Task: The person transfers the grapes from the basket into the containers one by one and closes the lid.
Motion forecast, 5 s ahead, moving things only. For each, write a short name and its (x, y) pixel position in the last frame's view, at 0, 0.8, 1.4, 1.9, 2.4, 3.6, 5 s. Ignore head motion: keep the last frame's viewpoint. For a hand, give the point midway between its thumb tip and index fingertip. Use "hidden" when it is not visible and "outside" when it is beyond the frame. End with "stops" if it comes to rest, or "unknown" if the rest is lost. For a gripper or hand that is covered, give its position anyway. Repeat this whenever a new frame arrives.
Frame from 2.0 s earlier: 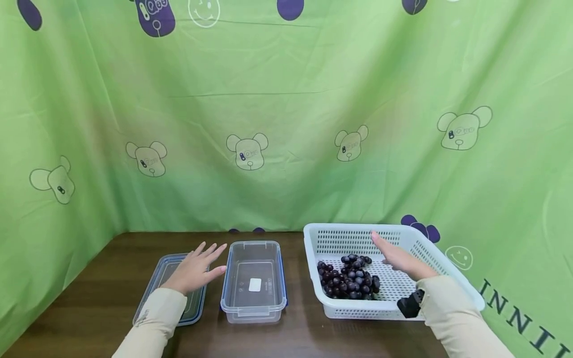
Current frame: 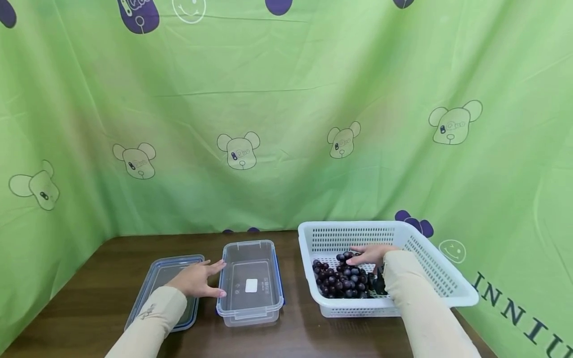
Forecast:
bunch of dark grapes: (354, 272) (351, 273) (351, 268) (351, 265) (351, 251) (321, 238) (260, 263)

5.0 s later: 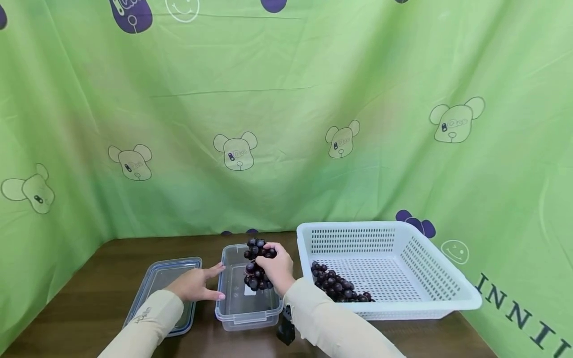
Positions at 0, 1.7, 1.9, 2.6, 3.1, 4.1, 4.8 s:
bunch of dark grapes: (257, 266) (255, 288) stops

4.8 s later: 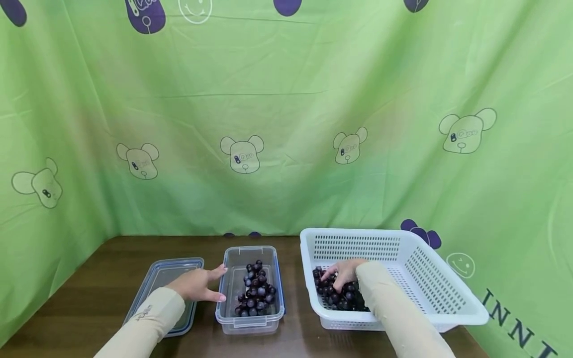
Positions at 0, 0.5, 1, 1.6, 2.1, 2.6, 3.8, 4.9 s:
bunch of dark grapes: (336, 292) (337, 291) (340, 285) (336, 269) (337, 267) (331, 262) (297, 248) (257, 255)
right hand: (347, 288) (345, 286) (348, 277) (347, 258) (348, 253) (343, 246) (310, 230) (274, 237)

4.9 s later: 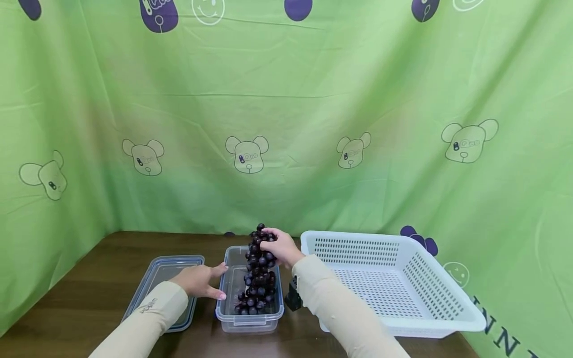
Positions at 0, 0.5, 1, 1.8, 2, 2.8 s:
bunch of dark grapes: (261, 257) (250, 270) (246, 280) (240, 287) (240, 287) hidden
right hand: (276, 238) (263, 250) (257, 260) (253, 270) (252, 271) unknown

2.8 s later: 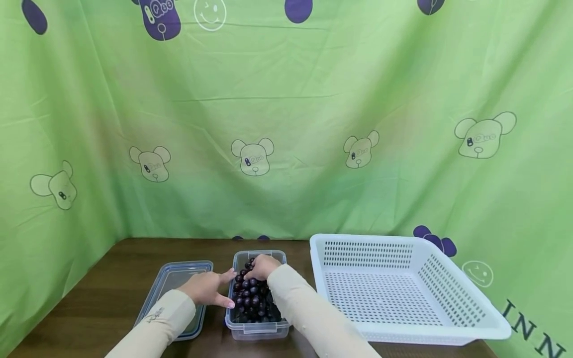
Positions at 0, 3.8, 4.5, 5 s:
clear plastic lid with blue trim: (176, 299) (184, 278) (233, 267) (254, 252)
left hand: (251, 289) (161, 310) (208, 295) (230, 271)

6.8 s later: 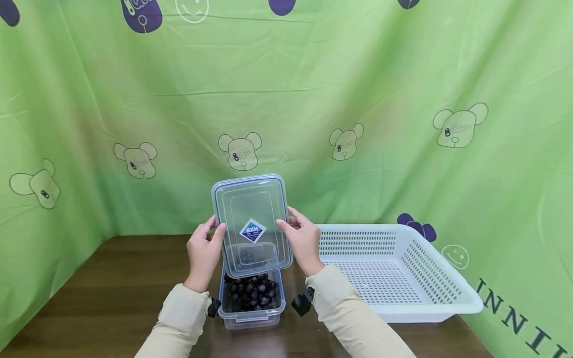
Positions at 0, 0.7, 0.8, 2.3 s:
clear plastic lid with blue trim: (252, 228) (250, 240) (247, 242) (249, 257)
left hand: (235, 221) (237, 227) (237, 230) (239, 252)
right hand: (297, 213) (290, 225) (290, 231) (284, 255)

